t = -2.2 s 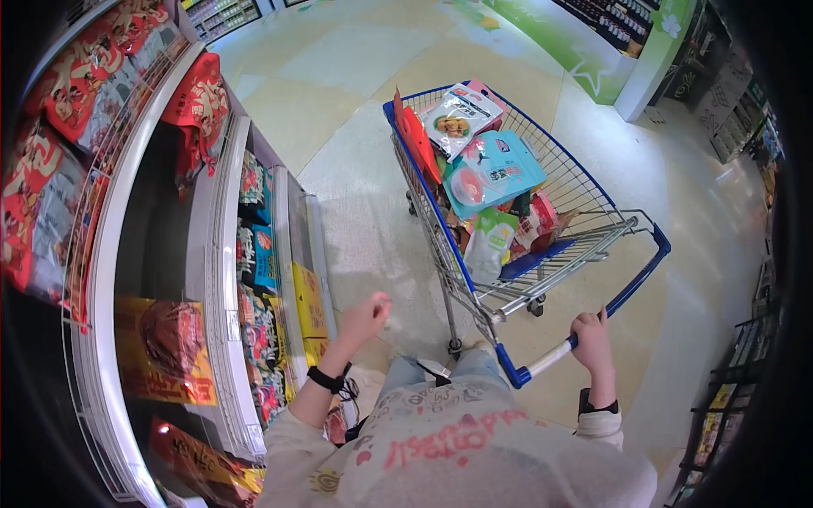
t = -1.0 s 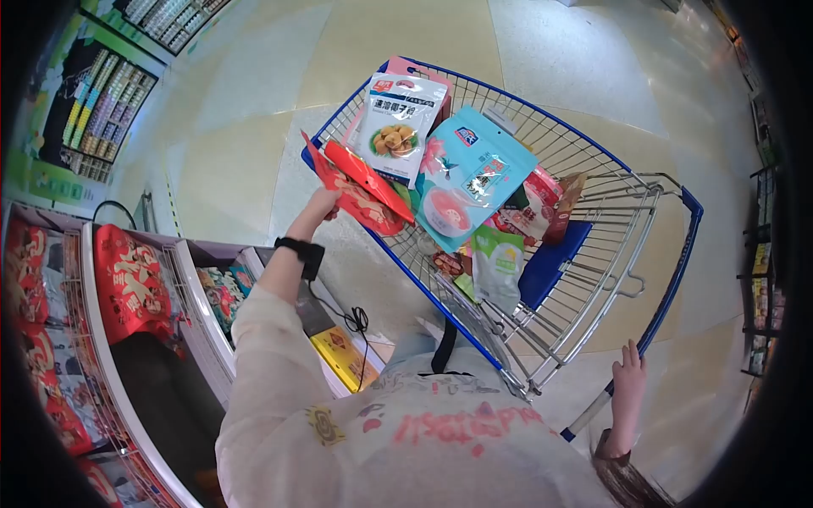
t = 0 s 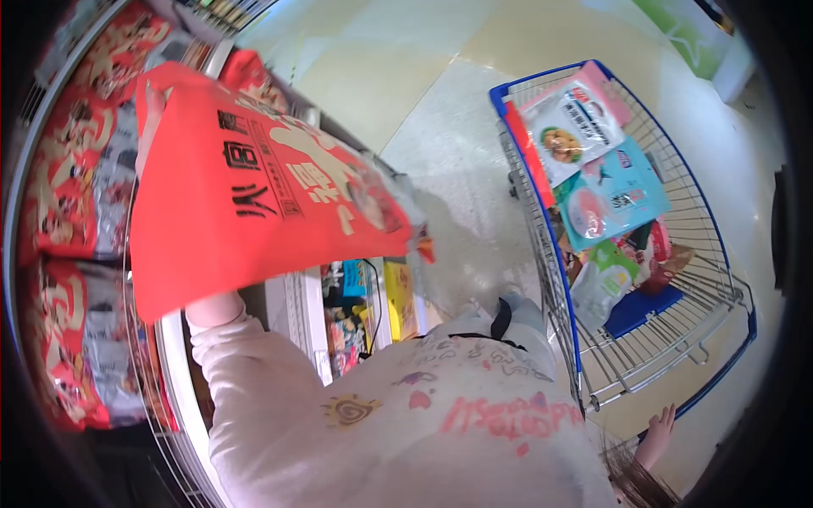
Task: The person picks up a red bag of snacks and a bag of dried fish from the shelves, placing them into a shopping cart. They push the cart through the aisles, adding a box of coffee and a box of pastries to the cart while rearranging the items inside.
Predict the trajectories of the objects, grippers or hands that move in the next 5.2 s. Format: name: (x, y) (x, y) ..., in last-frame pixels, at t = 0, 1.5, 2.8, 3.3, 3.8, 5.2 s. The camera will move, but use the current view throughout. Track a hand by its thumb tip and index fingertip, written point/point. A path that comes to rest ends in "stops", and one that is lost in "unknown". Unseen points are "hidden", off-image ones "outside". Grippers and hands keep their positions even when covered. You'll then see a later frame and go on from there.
large red snack gift bag: (273, 190) (326, 321) (234, 227) (220, 243) (216, 246) (199, 243)
left hand: (176, 84)/(192, 78) (321, 378)/(318, 365) (227, 293)/(224, 296) (195, 291)/(195, 293) (187, 302)/(185, 304) (236, 283)/(220, 294)
right hand: (653, 426)/(653, 428) (353, 275)/(353, 299) (258, 238)/(269, 217) (251, 213)/(243, 183) (221, 198)/(219, 193) (284, 223)/(274, 189)

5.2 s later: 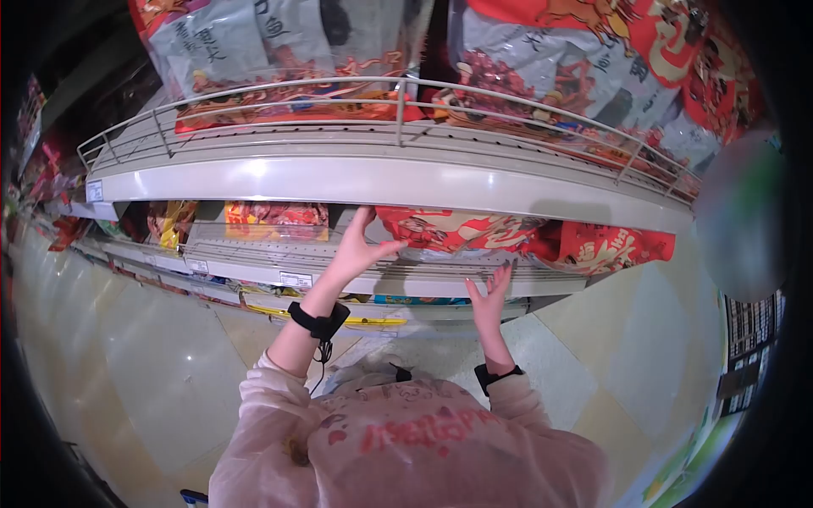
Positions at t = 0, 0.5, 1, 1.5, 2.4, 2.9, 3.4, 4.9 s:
large red snack gift bag: (460, 234) (403, 247) stops
red and blue food bag with clear window: (465, 496) (465, 496) (465, 496) (465, 496) (465, 496) (465, 496) (459, 493) outside
left hand: (397, 239)/(384, 203) (204, 325)/(212, 323) (158, 433)/(162, 432) (159, 426)/(168, 425) outside outside (485, 483)/(487, 484) outside
right hand: (466, 282)/(509, 265) (385, 355)/(392, 354) (280, 374)/(289, 371) (330, 358)/(333, 356) (343, 404)/(342, 396) (357, 475)/(352, 475) (368, 488)/(363, 489) outside

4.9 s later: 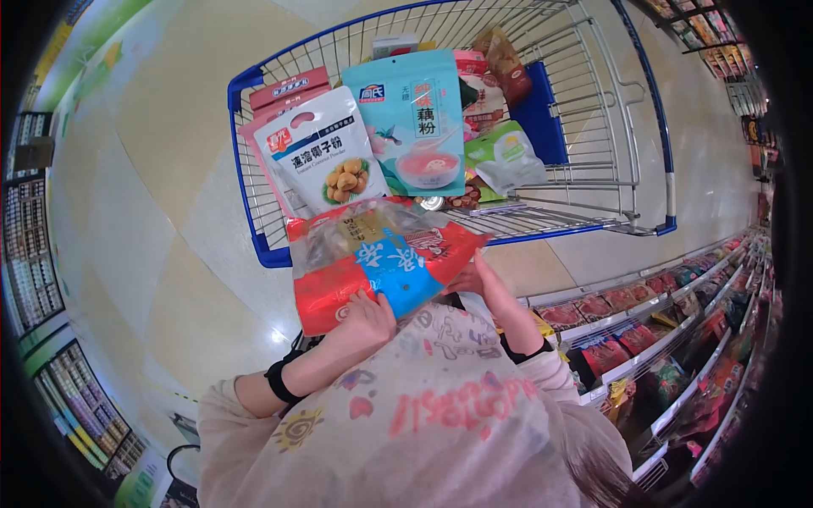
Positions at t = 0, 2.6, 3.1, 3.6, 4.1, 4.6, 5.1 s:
blue-trimmed metal shopping cart: (438, 140) (576, 142) (565, 112) (551, 78) (486, 91) (475, 82) (543, 91)
red and blue food bag with clear window: (379, 260) hidden hidden hidden (345, 191) stops
left hand: (372, 312)/(372, 295) (658, 245)/(671, 225) unknown
right hand: (475, 249)/(442, 263) (624, 336)/(617, 330) unknown

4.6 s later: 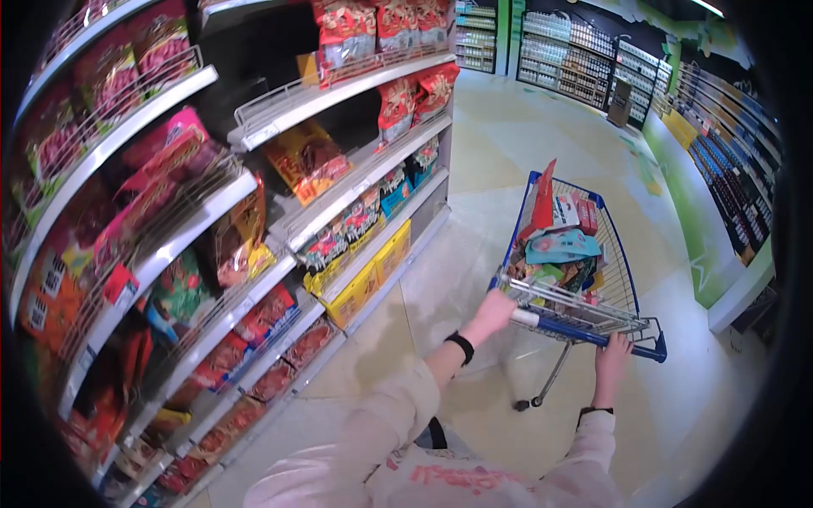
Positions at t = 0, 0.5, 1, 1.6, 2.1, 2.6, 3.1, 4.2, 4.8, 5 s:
blue-trimmed metal shopping cart: (569, 267) (563, 322) (584, 424) hidden hidden hidden hidden hidden hidden hidden
left hand: (505, 313)/(506, 313) (479, 359)/(479, 358) (479, 484)/(480, 482) unknown
right hand: (601, 349)/(613, 334) (607, 390)/(615, 386) (634, 469)/(641, 466) unknown

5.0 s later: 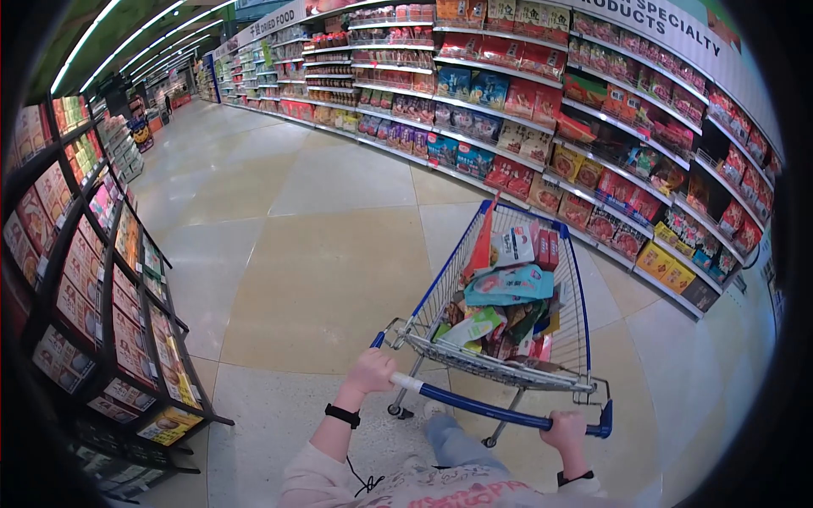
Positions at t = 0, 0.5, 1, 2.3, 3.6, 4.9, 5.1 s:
blue-trimmed metal shopping cart: (506, 305) (480, 261) (450, 220) (373, 147) (325, 118) (296, 104) (293, 101)
left hand: (389, 376)/(386, 372) (375, 338)/(373, 333) (360, 292)/(357, 289) (334, 194)/(332, 192) (295, 154)/(295, 152) (268, 134)/(268, 133) (266, 130)/(265, 128)
right hand: (545, 425)/(552, 425) (528, 363)/(533, 363) (493, 297)/(498, 296) (425, 182)/(429, 179) (357, 133)/(359, 130) (313, 115)/(314, 112) (309, 111)/(309, 109)

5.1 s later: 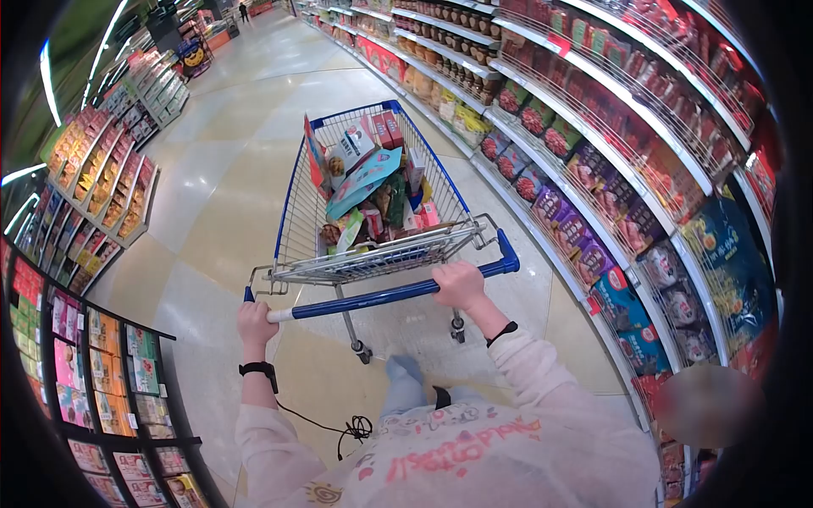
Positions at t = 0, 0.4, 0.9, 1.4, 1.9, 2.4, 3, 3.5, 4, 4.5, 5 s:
blue-trimmed metal shopping cart: (371, 197) (332, 136) (323, 94) (326, 66) (327, 55) (316, 44) (322, 33) (331, 25) (329, 21) (320, 21) (320, 20)
left hand: (269, 313)/(267, 315) (257, 233)/(254, 233) (271, 169)/(268, 167) (289, 129)/(287, 127) (284, 112)/(283, 110) (277, 91)/(276, 89) (291, 68)/(290, 66) (298, 57)/(298, 55) (295, 48)/(294, 47) (290, 46)/(289, 44) (292, 41)/(292, 39)
right hand: (438, 287)/(443, 282) (392, 199)/(395, 198) (381, 129)/(383, 127) (382, 89)/(385, 87) (369, 77)/(370, 74) (349, 63)/(349, 61) (355, 47)/(357, 45) (357, 39)/(358, 35) (348, 34)/(349, 32) (339, 32)/(340, 31) (340, 28)/(341, 26)

